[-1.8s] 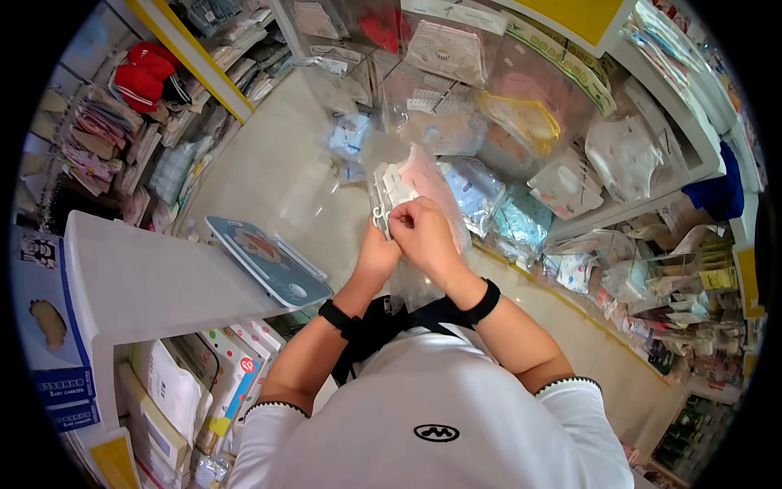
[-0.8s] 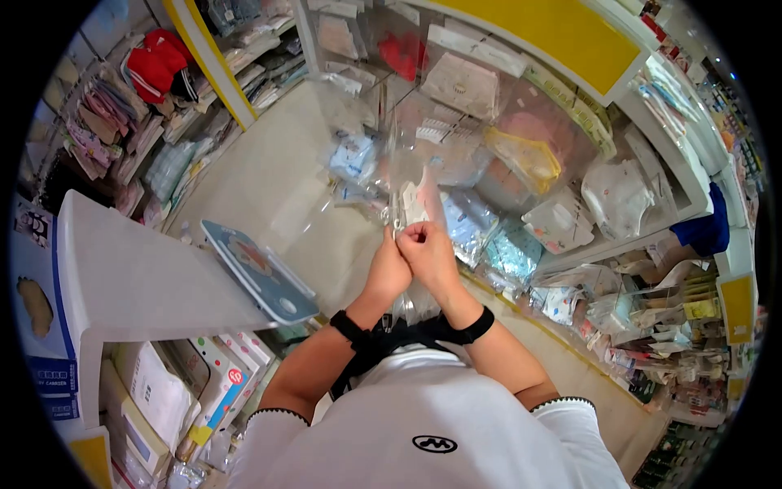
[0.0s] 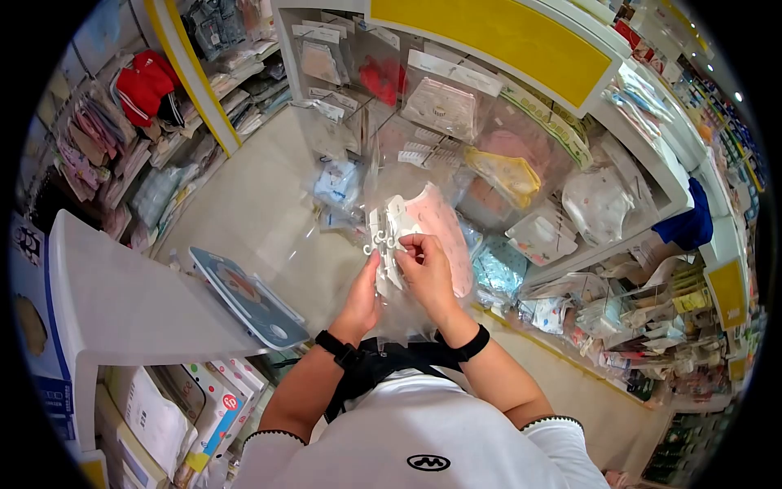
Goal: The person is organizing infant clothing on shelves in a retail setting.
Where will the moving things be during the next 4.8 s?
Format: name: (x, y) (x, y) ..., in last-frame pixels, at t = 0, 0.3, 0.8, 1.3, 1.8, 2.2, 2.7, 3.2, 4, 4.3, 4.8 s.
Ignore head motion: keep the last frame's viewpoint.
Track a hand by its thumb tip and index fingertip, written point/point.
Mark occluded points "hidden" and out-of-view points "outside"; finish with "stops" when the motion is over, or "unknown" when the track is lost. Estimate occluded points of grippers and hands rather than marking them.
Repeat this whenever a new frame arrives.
pink baby bib in clear packet: (437, 230) (414, 218) (407, 237) (413, 233) (421, 226) (418, 222) (412, 218) (408, 237) (452, 255) (444, 262) (479, 247)
bunch of packaged bibs with white hangers: (384, 242) (377, 238) (367, 251) (376, 250) (393, 247) (390, 246) (377, 247) (377, 248) (407, 263) (410, 262) (362, 248)
left hand: (382, 258)/(394, 250) (383, 263)/(389, 252) (385, 277)/(388, 260) (393, 275)/(396, 261) (407, 274)/(401, 256) (401, 270)/(393, 257) (383, 254)/(388, 247) (396, 270)/(399, 262) (423, 275)/(428, 268) (429, 288)/(433, 281) (381, 271)/(384, 262)
right hand: (399, 254)/(405, 243) (395, 252)/(400, 244) (402, 245)/(401, 246) (410, 242)/(407, 243) (399, 253)/(402, 244) (393, 253)/(400, 244) (413, 233)/(416, 228) (410, 239)/(411, 236) (472, 250)/(462, 251) (450, 254)/(445, 253) (492, 237)/(493, 238)

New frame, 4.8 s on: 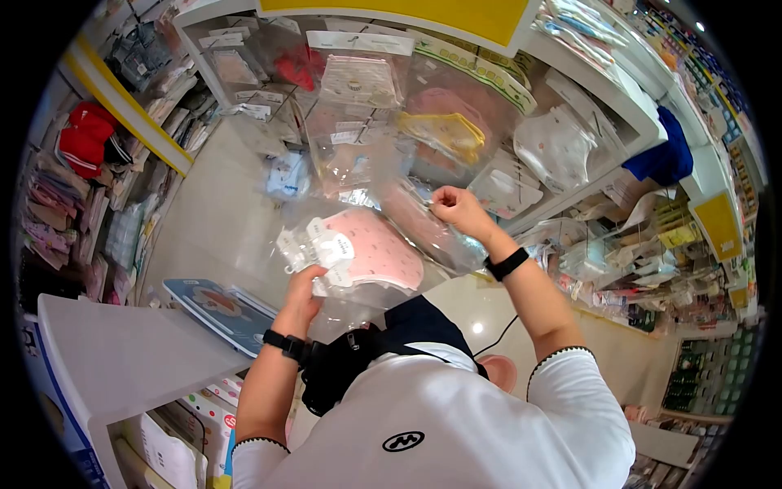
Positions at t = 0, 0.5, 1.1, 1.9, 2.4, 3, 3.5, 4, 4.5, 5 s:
pink baby bib in clear packet: (422, 222) (415, 186) (420, 187) (394, 206) (339, 217) (358, 207) (359, 203) (344, 209) (349, 213) (393, 213)
pink baby bib in clear packet: (364, 249) (339, 241) (359, 236) (349, 244) hidden hidden hidden hidden (321, 238) (319, 241)
bunch of packaged bibs with white hangers: (301, 251) (276, 264) (299, 260) (305, 266) (308, 262) (326, 243) (314, 245) (314, 236) (275, 240) (261, 237)
left hand: (324, 269)/(328, 258) (308, 280)/(304, 272) (332, 269)/(326, 260) (338, 271)/(334, 264) (338, 259)/(334, 253) (354, 239)/(347, 239) (347, 249)/(340, 242) (343, 249)/(333, 240) (303, 255)/(301, 246) (289, 258)/(289, 242)
right hand: (433, 209)/(435, 210) (441, 176)/(443, 173) (432, 170)/(432, 167) (414, 186)/(413, 183) (353, 254)/(352, 245) (365, 234)/(363, 226) (358, 238)/(351, 231) (350, 235)/(348, 225) (358, 204)/(356, 206) (421, 186)/(419, 188)

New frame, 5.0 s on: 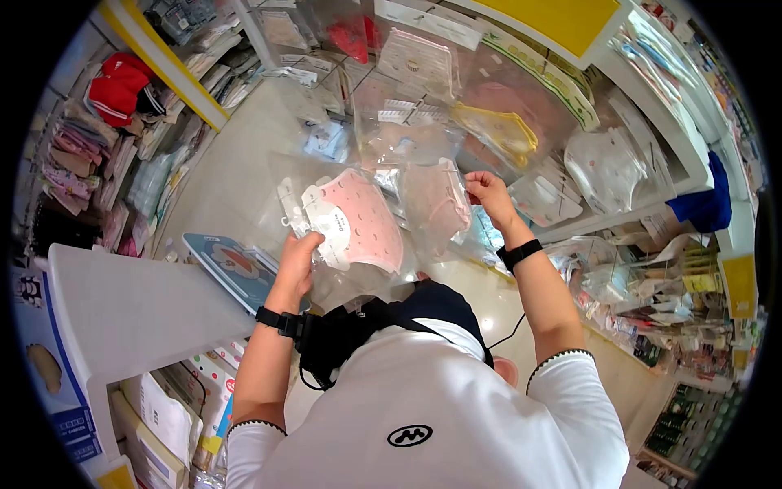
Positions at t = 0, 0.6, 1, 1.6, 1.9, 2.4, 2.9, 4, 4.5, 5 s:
pink baby bib in clear packet: (435, 204) (448, 208) (457, 217) (454, 194) (462, 225) (373, 218) (335, 229) (462, 203) (463, 191) (467, 173)
pink baby bib in clear packet: (356, 222) (348, 232) (346, 231) (346, 233) (342, 235) (359, 244) hidden (352, 239) (367, 225) (382, 217)
bunch of packaged bibs with white hangers: (295, 209) (290, 218) (288, 216) (284, 220) (282, 222) (315, 226) (306, 252) (302, 237) (305, 231) (317, 220)
left hand: (322, 236)/(324, 218) (314, 244)/(318, 229) (312, 243)/(316, 227) (310, 245)/(313, 231) (307, 248)/(309, 234) (337, 249)/(341, 238) (324, 263)/(329, 254) (318, 258)/(317, 247) (333, 247)/(331, 237) (348, 236)/(345, 229)
right hand: (467, 181)/(465, 182) (469, 196)/(465, 194) (476, 201)/(473, 197) (495, 202)/(489, 200) (496, 199)/(492, 195) (395, 217)/(386, 212) (342, 286)/(325, 256) (492, 193)/(483, 182) (490, 176)/(481, 167) (495, 163)/(492, 152)

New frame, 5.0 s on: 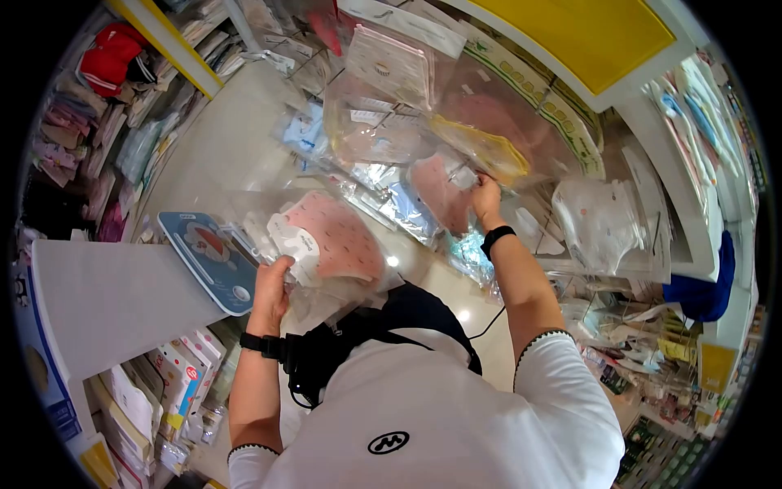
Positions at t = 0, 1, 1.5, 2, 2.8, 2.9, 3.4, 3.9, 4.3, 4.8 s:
pink baby bib in clear packet: (442, 189) (444, 168) stops
pink baby bib in clear packet: (330, 241) (322, 249) (329, 285) (352, 289) (360, 281) (366, 274) (359, 261) (405, 272) (411, 277) (434, 222)
pink baby bib in clear packet: hidden hidden hidden hidden hidden hidden hidden (357, 246) (351, 242) (325, 230)
bunch of packaged bibs with white hangers: (262, 240) (272, 240) (304, 234) (323, 233) (337, 235) (343, 236) (340, 236) (306, 234) (298, 228) (253, 229)
left hand: (291, 260)/(291, 249) (302, 263)/(303, 246) (311, 276)/(319, 258) (323, 279)/(341, 254) (336, 265)/(350, 254) (341, 266)/(351, 256) (355, 274)/(360, 257) (320, 265)/(328, 251) (312, 259)/(317, 242) (275, 256)/(276, 239)
right hand: (475, 183)/(475, 170) (380, 234)/(369, 210) (338, 249)/(323, 188) (363, 250)/(365, 191) (379, 217)/(386, 213) (382, 212)/(389, 211) (377, 206)/(385, 204) (439, 223)/(448, 214) (439, 237)/(435, 237) (473, 203)/(471, 202)

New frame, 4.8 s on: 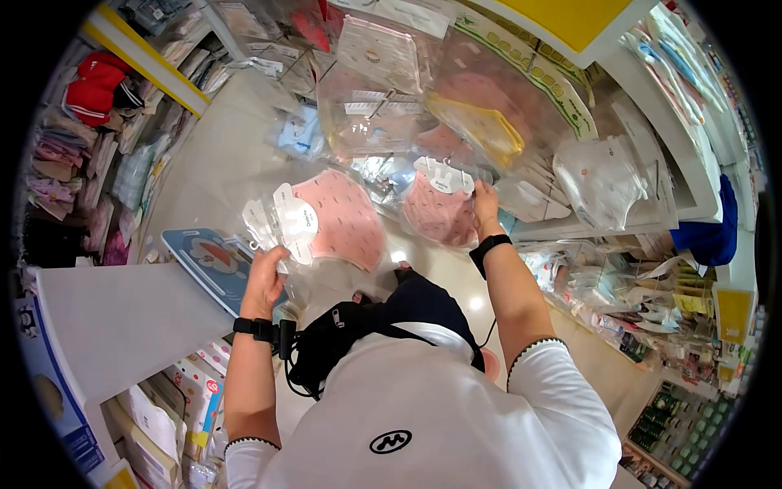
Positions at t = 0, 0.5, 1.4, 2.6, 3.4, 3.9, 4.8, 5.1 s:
pink baby bib in clear packet: (440, 203) (438, 194) (452, 167) (445, 155) (445, 155) (445, 155) (445, 155) hidden
pink baby bib in clear packet: (334, 220) (335, 221) (328, 221) (359, 249) (366, 243) (342, 257) (439, 223) (421, 173)
bunch of packaged bibs with white hangers: (262, 227) (265, 224) (262, 222) (313, 205) (320, 247) (294, 275) (237, 233) (231, 228)
left hand: (286, 251)/(285, 235) (290, 249)/(288, 232) (288, 249)/(286, 230) (322, 246)/(327, 235) (329, 269)/(339, 250) (315, 292)/(322, 273) (257, 260)/(260, 246) (253, 253)/(253, 234)
right hand: (475, 180)/(472, 180) (478, 179)/(472, 179) (494, 157)/(491, 157) (339, 216)/(331, 209) (364, 238)/(363, 232) (334, 255)/(334, 249) (461, 204)/(466, 202) (450, 172)/(454, 171)

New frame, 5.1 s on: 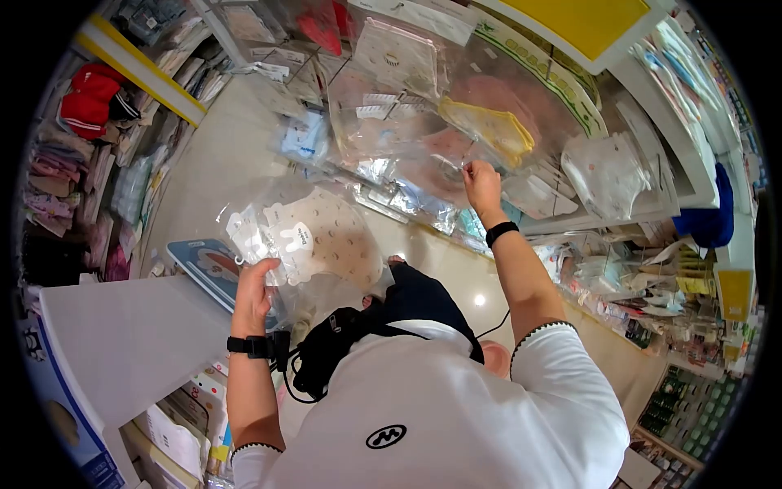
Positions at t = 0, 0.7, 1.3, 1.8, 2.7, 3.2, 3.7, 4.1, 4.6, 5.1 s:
pink baby bib in clear packet: (434, 174) (436, 170) (449, 152) (455, 152) stops
cream patterned bib in clear packet: (320, 238) (331, 219) (326, 222) (317, 217) (356, 244) (377, 224) (281, 270) (262, 276) (281, 270) (295, 269)
bunch of packaged bibs with white hangers: (252, 236) (262, 213) (256, 220) (250, 220) (311, 241) (262, 283) (267, 273) (261, 280) (270, 281) (287, 283)
left hand: (276, 261)/(274, 241) (286, 238)/(283, 225) (285, 243)/(282, 231) (279, 239)/(276, 227) (325, 256)/(329, 248) (265, 289)/(264, 275) (288, 285)/(292, 273) (289, 294)/(295, 281) (299, 294)/(306, 286) (311, 295)/(312, 290)
right hand: (465, 172)/(468, 171) (468, 159)/(471, 158) (481, 136)/(484, 137) (474, 184)/(478, 168) (354, 234)/(356, 227) (431, 205)/(424, 197) (289, 282)/(286, 273) (275, 305)/(276, 291) (278, 306)/(291, 297) (294, 295)/(301, 283)

